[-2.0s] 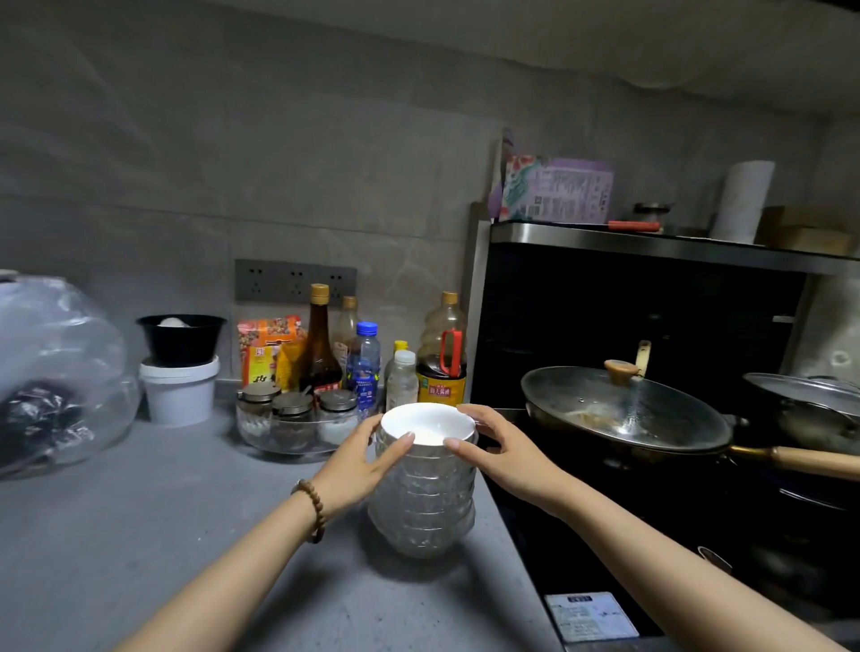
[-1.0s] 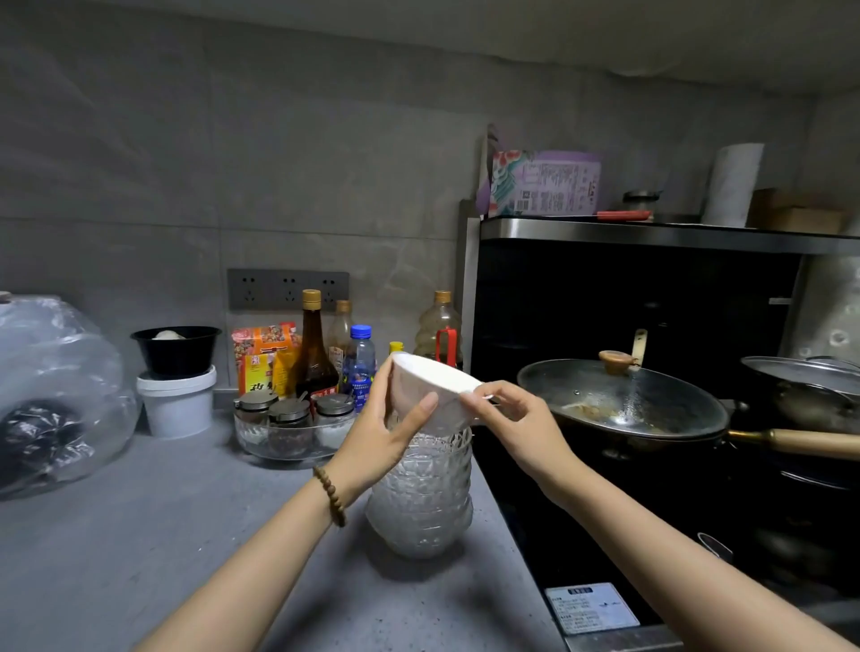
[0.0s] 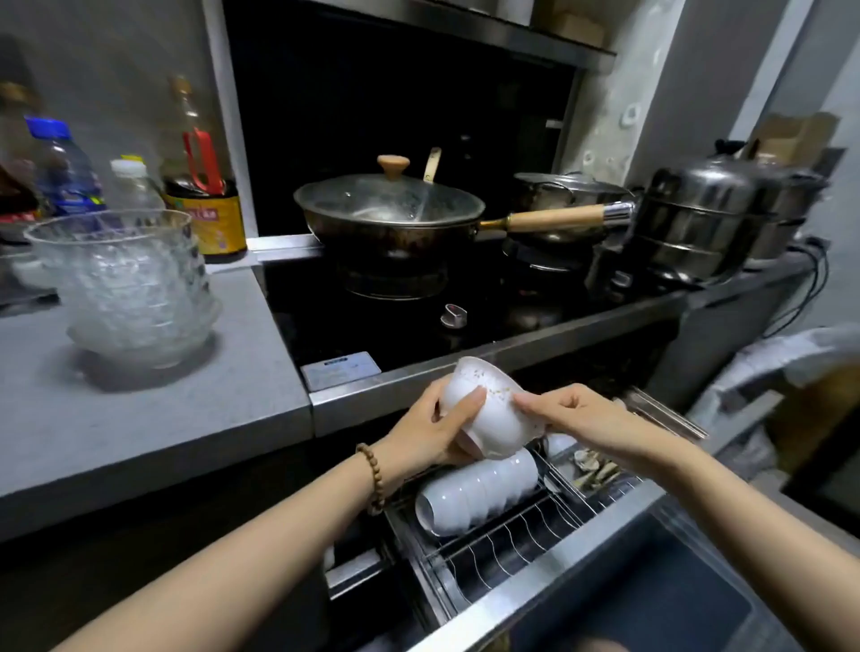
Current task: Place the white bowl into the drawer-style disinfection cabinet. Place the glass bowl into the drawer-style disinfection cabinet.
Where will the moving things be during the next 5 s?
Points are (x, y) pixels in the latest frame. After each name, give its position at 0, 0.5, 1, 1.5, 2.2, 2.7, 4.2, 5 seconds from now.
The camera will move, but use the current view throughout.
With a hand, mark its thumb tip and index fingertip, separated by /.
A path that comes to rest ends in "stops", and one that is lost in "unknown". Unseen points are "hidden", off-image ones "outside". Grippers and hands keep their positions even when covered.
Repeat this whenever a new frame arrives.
white ceramic bowl: (492, 407) (457, 501) (440, 506) (430, 517) stops
patterned glass bowl: (118, 255) (118, 255) hidden hidden hidden hidden (104, 244) (93, 235)
left hand: (487, 393)/(477, 381) (456, 475)/(460, 485) (427, 525)/(397, 483) (434, 553)/(406, 485) (437, 540)/(418, 490) (441, 525)/(421, 479) (77, 250)/(45, 202) (62, 237)/(70, 221)
right hand: (513, 398)/(496, 431) (474, 494)/(474, 498) (449, 485)/(448, 487) (432, 492)/(435, 496) (436, 492)/(442, 495) (460, 476)/(462, 479) (174, 260)/(216, 215) (125, 258)/(164, 240)

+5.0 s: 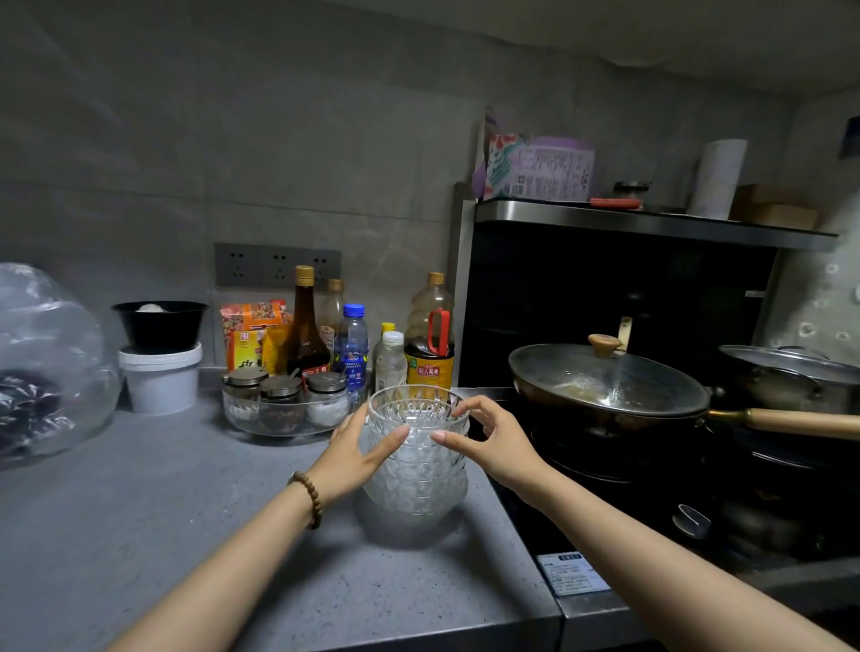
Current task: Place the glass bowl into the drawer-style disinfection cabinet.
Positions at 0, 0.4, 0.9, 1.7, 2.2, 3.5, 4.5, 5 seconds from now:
patterned glass bowl: (417, 418) (449, 387) (776, 603) outside outside outside stops
left hand: (413, 427)/(382, 392) (459, 396)/(405, 326) (700, 554)/(648, 493) outside outside outside/(693, 624) (412, 444)/(383, 402) (413, 444)/(387, 410)
right hand: (431, 436)/(449, 418) (489, 392)/(496, 402) (751, 579)/(713, 579) outside outside outside/(759, 617) (438, 451)/(443, 417) (427, 452)/(440, 453)

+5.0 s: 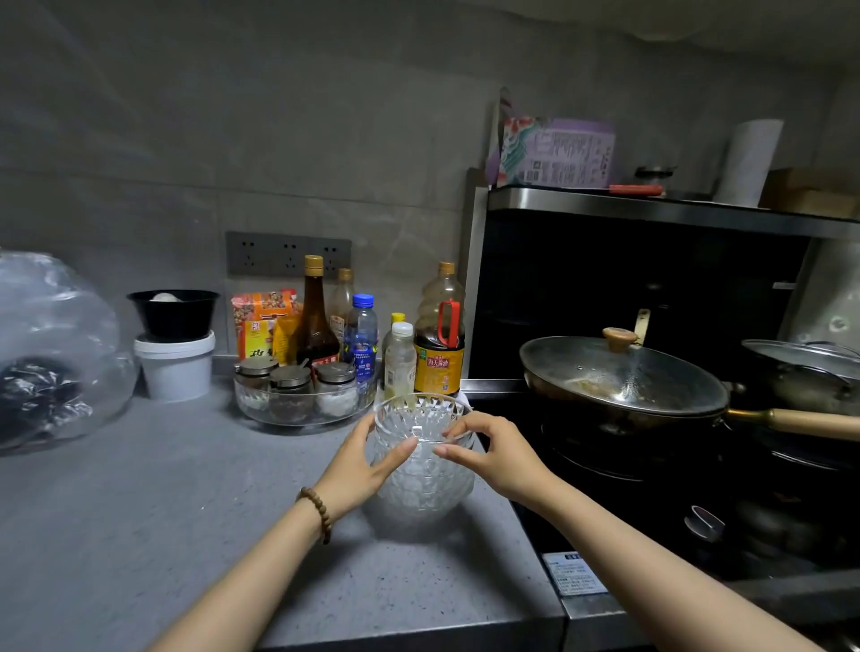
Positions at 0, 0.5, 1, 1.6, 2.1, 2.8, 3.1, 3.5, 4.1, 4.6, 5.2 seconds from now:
patterned glass bowl: (421, 429) (449, 382) (683, 530) outside outside outside outside outside outside stops
left hand: (418, 439)/(393, 403) (472, 386)/(416, 325) (728, 537)/(662, 463) outside outside outside outside outside (772, 634)/(751, 564) (499, 453)/(491, 394) (406, 465)/(391, 414)
right hand: (432, 448)/(446, 448) (494, 389)/(482, 402) (767, 556)/(718, 552) outside outside outside outside outside outside/(798, 566) (549, 483)/(551, 402) (427, 466)/(441, 410)

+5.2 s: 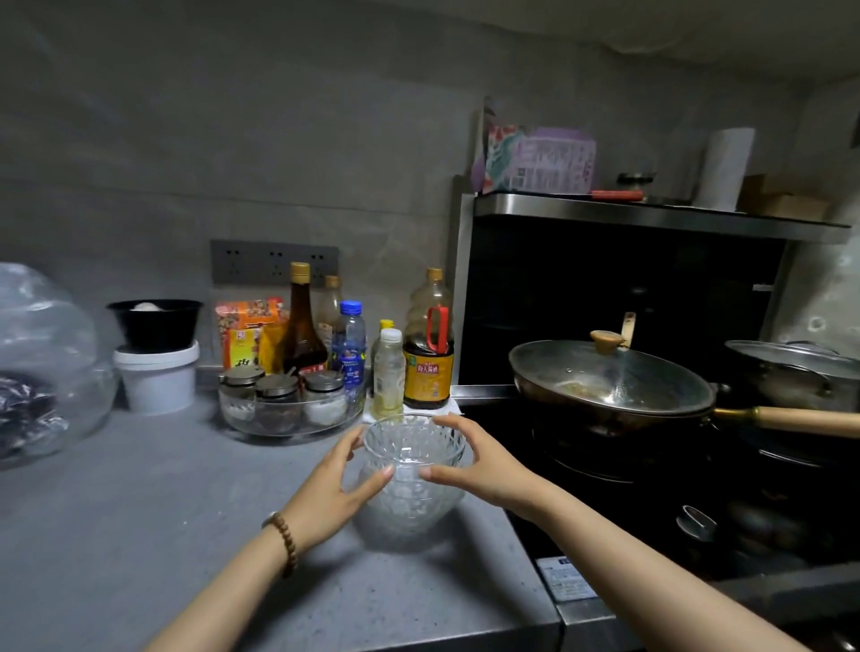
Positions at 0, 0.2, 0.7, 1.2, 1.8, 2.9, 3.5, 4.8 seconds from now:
patterned glass bowl: (414, 448) (411, 451) (443, 404) (686, 482) outside outside outside outside
left hand: (395, 472)/(379, 420) (399, 460)/(392, 425) (442, 412)/(408, 351) (695, 474)/(633, 413) outside outside outside (630, 534)/(594, 462)
right hand: (416, 471)/(429, 415) (411, 479)/(418, 457) (469, 407)/(473, 423) (731, 478)/(691, 473) outside outside outside (679, 549)/(655, 486)

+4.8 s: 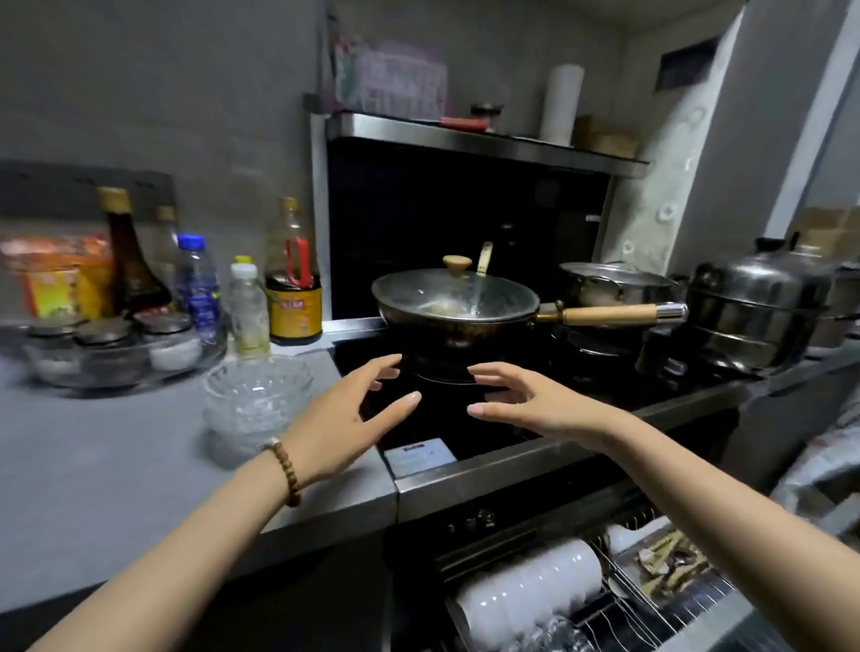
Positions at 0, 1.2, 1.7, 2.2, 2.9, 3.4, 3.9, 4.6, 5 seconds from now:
patterned glass bowl: (258, 393) (263, 392) (328, 348) (547, 424) (605, 560) (600, 607) (593, 633) stops
left hand: (414, 396)/(407, 353) (244, 395)/(216, 355) (319, 346)/(290, 312) (545, 408)/(525, 402) (564, 545)/(544, 546) (557, 615)/(527, 574) (554, 613)/(530, 575) (556, 618)/(531, 581) (561, 585)/(542, 558)
right hand: (468, 410)/(463, 368) (259, 403)/(289, 394) (348, 330)/(371, 346) (576, 414)/(556, 409) (604, 533)/(595, 539) (589, 568)/(587, 577) (574, 603)/(571, 613) (575, 612)/(584, 620) (588, 537)/(584, 538)

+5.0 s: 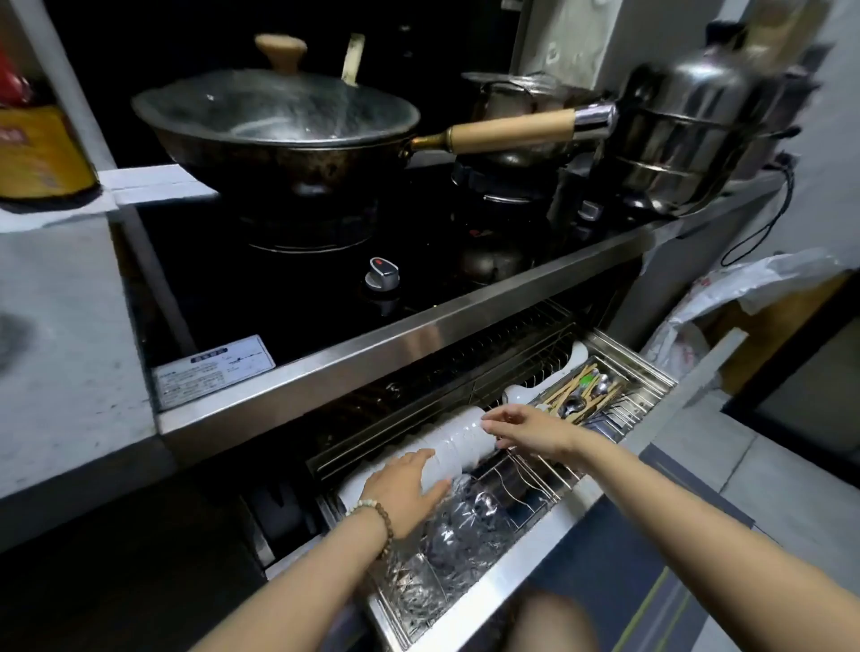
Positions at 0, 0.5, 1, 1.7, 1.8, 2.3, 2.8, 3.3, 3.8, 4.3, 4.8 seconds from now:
patterned glass bowl: outside outside outside outside outside outside (313, 240) (515, 362) (524, 438) (510, 478) (500, 501)
left hand: (449, 475)/(433, 445) (391, 327)/(403, 302) outside outside outside outside (247, 205)/(238, 164) (512, 331)/(494, 342) (494, 441)/(464, 419) (472, 504)/(443, 452) (473, 502)/(446, 454)
right hand: (480, 423)/(478, 421) (464, 325)/(454, 290) (41, 289)/(40, 235) outside outside outside (313, 210)/(298, 249) (544, 341)/(522, 351) (519, 406)/(517, 421) (498, 440)/(503, 455) (485, 465)/(489, 478)

